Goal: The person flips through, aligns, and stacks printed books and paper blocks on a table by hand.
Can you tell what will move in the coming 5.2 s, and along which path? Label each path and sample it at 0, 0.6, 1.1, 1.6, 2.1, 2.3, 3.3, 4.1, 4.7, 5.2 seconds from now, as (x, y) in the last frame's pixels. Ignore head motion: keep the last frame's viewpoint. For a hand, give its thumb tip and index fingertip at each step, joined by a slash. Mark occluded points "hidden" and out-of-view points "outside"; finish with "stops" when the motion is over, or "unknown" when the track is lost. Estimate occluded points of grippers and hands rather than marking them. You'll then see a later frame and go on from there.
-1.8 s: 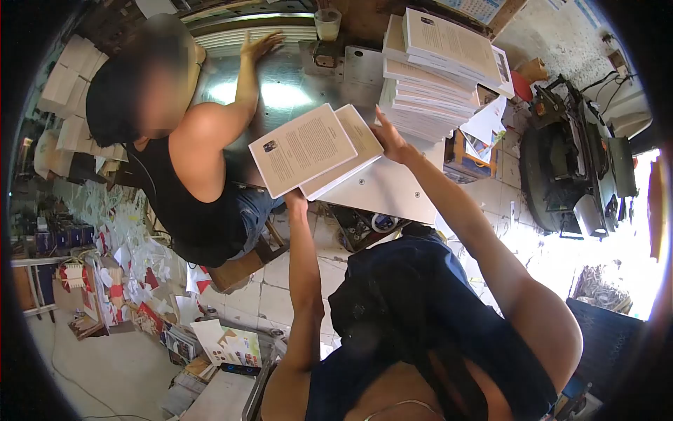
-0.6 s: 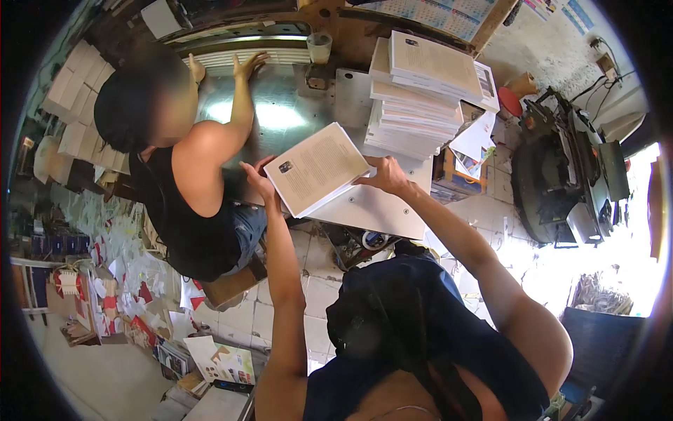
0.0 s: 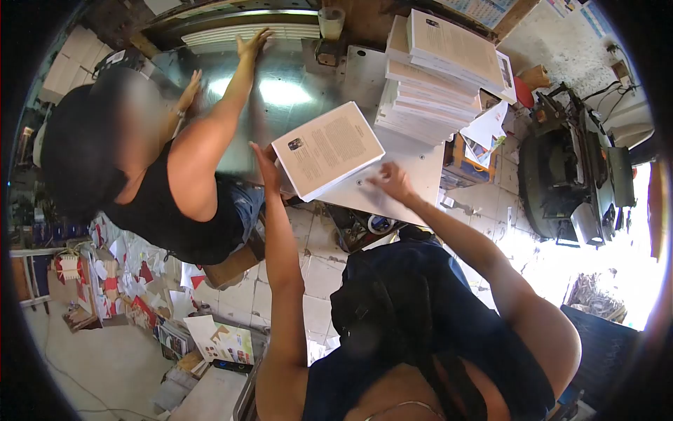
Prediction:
stack of beige-covered books: (327, 151) (332, 152) (332, 151) (331, 149) (334, 142) (334, 142) (342, 129) (332, 139) stops
left hand: (251, 146)/(281, 139) (259, 159)/(278, 146) (275, 176)/(291, 159) (283, 179)/(291, 165) (298, 181)/(304, 176) (298, 182)/(305, 171) (324, 170)/(314, 176) (354, 257)/(351, 257) (375, 289)/(379, 292) (368, 290)/(375, 292)
right hand: (366, 182)/(383, 167) (342, 213)/(346, 206) (375, 166)/(374, 151) (358, 184)/(355, 174) (389, 170)/(389, 166) (392, 172)/(390, 172) (387, 173)/(384, 168) (388, 180)/(394, 180) (384, 170)/(394, 174) (384, 169)/(393, 173)

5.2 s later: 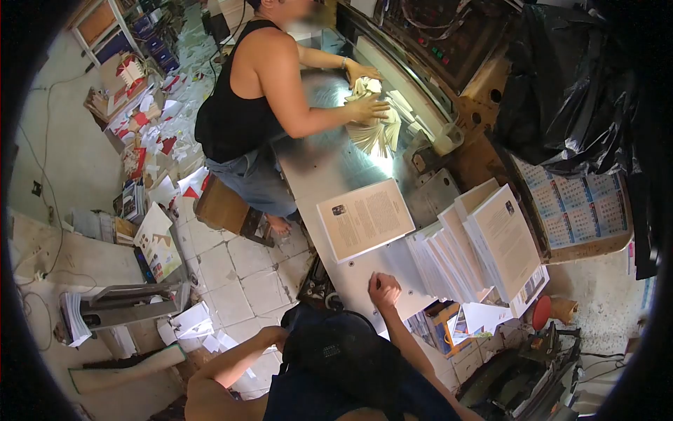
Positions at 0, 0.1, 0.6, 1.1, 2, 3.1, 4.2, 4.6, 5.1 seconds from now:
left hand: (280, 333)/(283, 339) (280, 335)/(282, 340) (281, 341)/(281, 343) (282, 341)/(282, 344) (287, 343)/(289, 345) (304, 228)/(313, 225) (484, 210)/(463, 215) (492, 195)/(462, 180) (495, 188)/(474, 187)
right hand: (376, 274)/(378, 282) (375, 274)/(378, 282) (375, 275)/(378, 284) (375, 275)/(378, 283) (375, 275)/(377, 284) (403, 251)/(384, 253) (521, 298)/(510, 290) (520, 294)/(512, 282) (525, 286)/(511, 272)

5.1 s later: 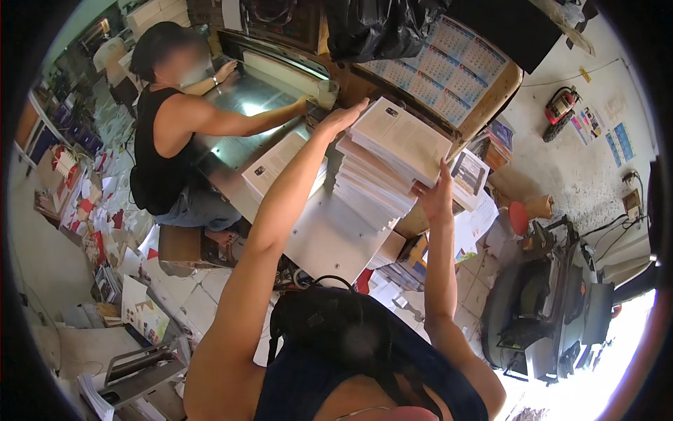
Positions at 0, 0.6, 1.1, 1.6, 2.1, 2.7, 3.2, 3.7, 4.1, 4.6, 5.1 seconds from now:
bundle of beige-covered books: (401, 142) (410, 145) (398, 141) (399, 142) (412, 149) (355, 241) (343, 251) (343, 248) (338, 245) (342, 248) (323, 248)
left hand: (367, 100)/(358, 114) (384, 102)/(367, 109) (375, 117)/(360, 124) (378, 118)/(361, 122) (386, 136)/(372, 134) (315, 262)/(310, 206) (314, 266)/(298, 220) (316, 268)/(307, 231) (310, 270)/(292, 232) stops
right hand: (442, 161)/(425, 161) (447, 165)/(435, 165) (431, 161)/(424, 159) (434, 162)/(425, 159) (450, 182)/(442, 173) (380, 270)/(387, 239) (371, 274)/(386, 241) (362, 265)/(374, 240) (363, 267)/(374, 236) (368, 276)/(378, 243) (339, 265)/(330, 223)

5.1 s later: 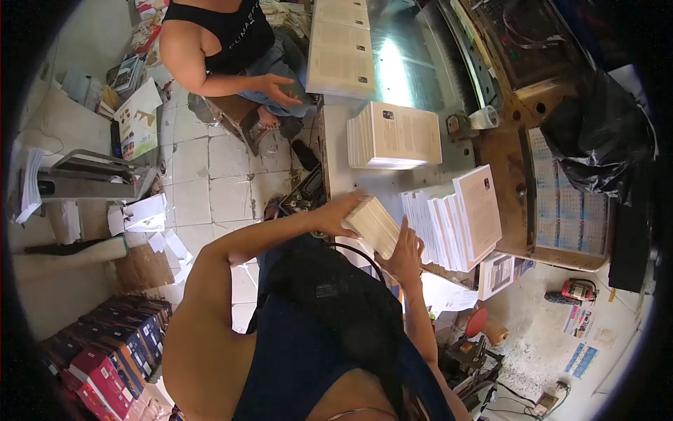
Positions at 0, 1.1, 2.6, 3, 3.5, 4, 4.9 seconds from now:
bundle of beige-covered books: (375, 226) (451, 178) (418, 130) stops
bundle of beige-covered books: (475, 215) (475, 215) (475, 215) (475, 215) (475, 215) (475, 215) (487, 225)
left hand: (354, 238)/(362, 189) (291, 204)/(286, 185) (366, 78)/(382, 95) (368, 79)/(383, 100) (366, 80)/(384, 96) (424, 155)/(436, 152) (477, 198)/(466, 194)
right hand: (379, 254)/(407, 218) (456, 211)/(466, 191) (436, 141)/(422, 142) (432, 153)/(400, 160) (419, 149)/(393, 153) (471, 256)/(484, 255) (485, 268)/(478, 262)

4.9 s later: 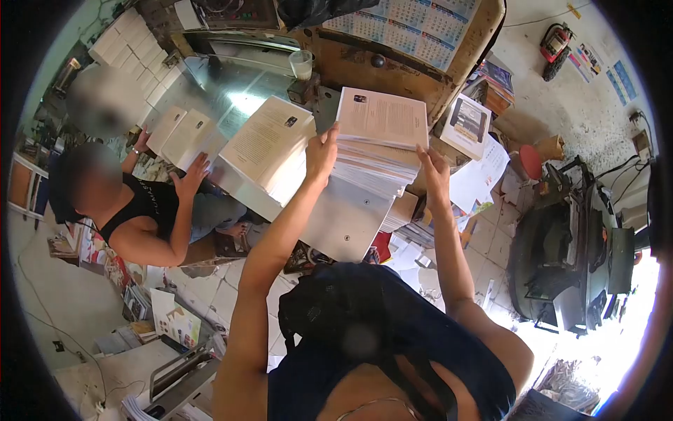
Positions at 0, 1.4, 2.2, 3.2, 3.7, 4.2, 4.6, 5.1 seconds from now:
bundle of beige-covered books: (383, 121) (382, 125) (394, 163) (341, 220) (333, 220) (338, 221) stops
left hand: (335, 126)/(336, 130) (343, 110)/(346, 130) (354, 188)/(346, 145) (321, 243)/(299, 205) (317, 244)/(294, 205) (323, 243)/(298, 208) stops
right hand: (420, 150)/(416, 150) (432, 137)/(421, 142) (441, 186)/(448, 157) (373, 235)/(382, 199) (371, 237)/(380, 188) (373, 237)/(377, 208) stops

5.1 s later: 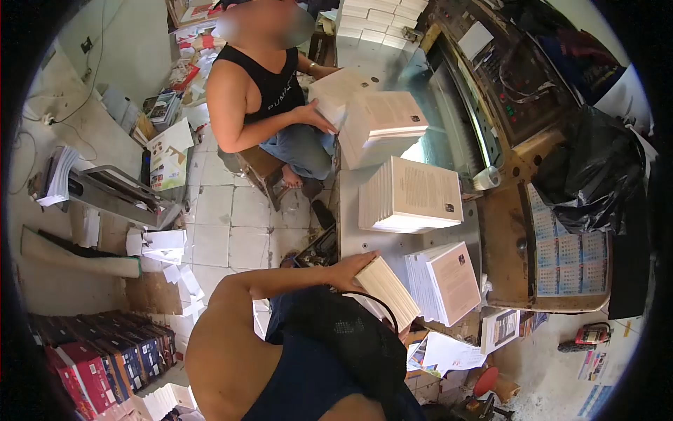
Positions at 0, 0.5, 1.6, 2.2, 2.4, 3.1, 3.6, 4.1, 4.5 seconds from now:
bundle of beige-covered books: (387, 292) (387, 291) (433, 282) (450, 186) (444, 182) (440, 185) stops
left hand: (365, 295)/(378, 251) (360, 286)/(382, 252) (391, 278)/(420, 228) (434, 152)/(418, 156) (423, 151)/(409, 157) (386, 155)/(383, 146) (390, 173)/(396, 156) (419, 282)/(425, 256) (426, 280)/(426, 249)
right hand: (382, 321)/(406, 311) (387, 319)/(411, 310) (440, 326)/(469, 294) (487, 184)/(478, 180) (481, 180)/(471, 180) (495, 200)/(474, 191) (492, 196)/(466, 186) (449, 302)/(479, 284) (437, 299)/(465, 291)

